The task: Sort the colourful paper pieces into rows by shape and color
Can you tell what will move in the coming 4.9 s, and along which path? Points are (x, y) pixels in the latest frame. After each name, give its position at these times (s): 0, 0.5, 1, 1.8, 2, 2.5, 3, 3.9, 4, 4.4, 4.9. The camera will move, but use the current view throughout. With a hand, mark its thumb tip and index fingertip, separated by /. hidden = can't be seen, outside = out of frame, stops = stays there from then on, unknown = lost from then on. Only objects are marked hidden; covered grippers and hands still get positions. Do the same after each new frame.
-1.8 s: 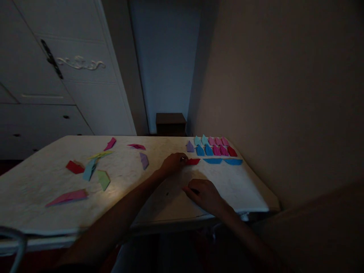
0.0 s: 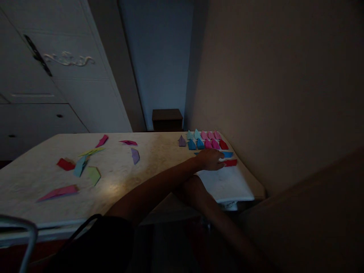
light blue paper boat: (81, 166) (81, 166) (81, 166) (81, 166) (82, 170) (84, 176) (94, 161) (186, 154) (186, 154) (177, 155) (177, 155)
left hand: (224, 165)/(221, 161) (178, 165)/(180, 166) (123, 192)/(118, 201) (110, 190)/(97, 207) (108, 190)/(97, 206) (105, 188)/(94, 205) (112, 190)/(102, 205) (126, 190)/(122, 200) stops
right hand: (175, 186)/(176, 186) (174, 182)/(176, 189) (170, 180)/(179, 188) (87, 172)/(86, 161) (88, 168)/(77, 166) (90, 170)/(90, 170) (100, 161)/(95, 160) (189, 151)/(185, 153) (189, 151)/(185, 154) (184, 160)/(180, 156) (179, 166)/(180, 157)

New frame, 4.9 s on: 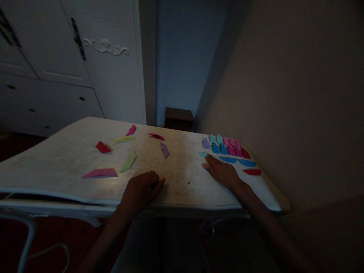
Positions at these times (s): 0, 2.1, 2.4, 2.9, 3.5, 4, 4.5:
red paper boat: (104, 148) (104, 148) (104, 148) (104, 148) (107, 149) (100, 152) (149, 152)
right hand: (205, 165)/(205, 157) (197, 179)/(203, 187) (197, 180)/(204, 188) (197, 180)/(204, 188) stops

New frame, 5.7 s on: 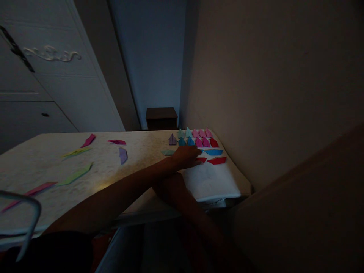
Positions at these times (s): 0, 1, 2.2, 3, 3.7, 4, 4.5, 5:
lavender paper boat: (123, 155) (123, 155) (123, 155) (123, 155) (127, 158) (123, 166) (160, 161) (168, 165)
left hand: (201, 163)/(199, 157) (125, 185)/(119, 190) (94, 183)/(89, 191) (93, 182)/(89, 191) (92, 179)/(88, 189) (93, 177)/(88, 188) (97, 177)/(91, 189) (100, 177)/(94, 188)
right hand: (154, 181)/(157, 179) (154, 181)/(160, 185) (150, 178)/(164, 185) (110, 157)/(113, 153) (125, 158)/(129, 154) (118, 158)/(124, 158) (166, 156)/(171, 159) (179, 161)/(181, 161)

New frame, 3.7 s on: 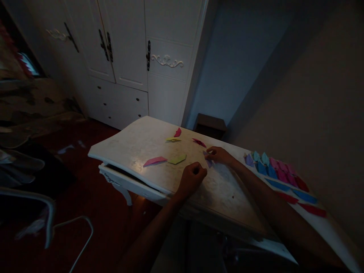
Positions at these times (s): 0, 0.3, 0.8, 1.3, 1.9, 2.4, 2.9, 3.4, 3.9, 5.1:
lavender paper boat: (208, 158) (211, 165) (251, 177) (251, 183) (248, 181) (254, 183) stops
light pink paper boat: (155, 161) (155, 161) (155, 161) (155, 161) (155, 161) (155, 161) (155, 161) (158, 160) (161, 156) (319, 223)
left hand: (205, 170)/(200, 175) (205, 168)/(199, 174) (209, 170)/(201, 176) (208, 169)/(201, 176) (209, 171)/(202, 178) (209, 171)/(202, 177) (199, 169)/(193, 176) (156, 163)/(154, 163) (160, 156)/(158, 163) (306, 213)/(303, 215)
right hand: (206, 157)/(206, 154) (209, 157)/(211, 158) (264, 177)/(263, 180) (272, 187)/(267, 185) (247, 189)/(250, 182) (244, 192)/(241, 190) (242, 193)/(239, 194) (242, 195)/(237, 193) (241, 196)/(236, 194) (230, 198)/(230, 196)

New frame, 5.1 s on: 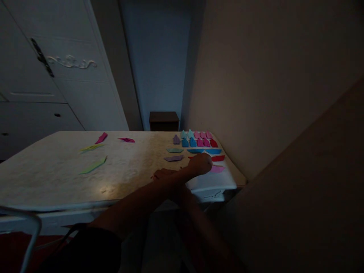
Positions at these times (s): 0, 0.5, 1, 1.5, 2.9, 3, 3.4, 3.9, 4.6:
left hand: (208, 165)/(210, 167) (220, 170)/(217, 167) (221, 168)/(218, 166) (219, 167)/(216, 165) (199, 165)/(203, 162) (175, 165)/(180, 162) (103, 183)/(108, 183) (91, 188)/(94, 191) (94, 188)/(96, 190)

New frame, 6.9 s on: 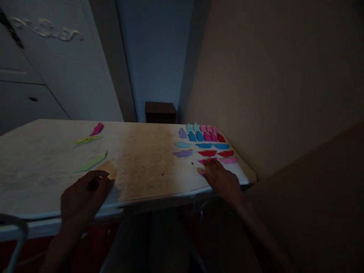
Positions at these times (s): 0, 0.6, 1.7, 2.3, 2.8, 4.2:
hot pink paper boat: (97, 129) (97, 129) (99, 128) (134, 128) (186, 163) (187, 162)
left hand: (108, 178)/(106, 176) (108, 179)/(110, 177) (102, 133)/(100, 131) (129, 132)/(132, 129) (178, 168)/(181, 166) (174, 163)/(175, 160)
right hand: (203, 171)/(204, 163) (195, 171)/(195, 167) (159, 177)/(167, 183) (159, 176)/(165, 181) (158, 188)/(164, 190) (160, 185)/(165, 188)

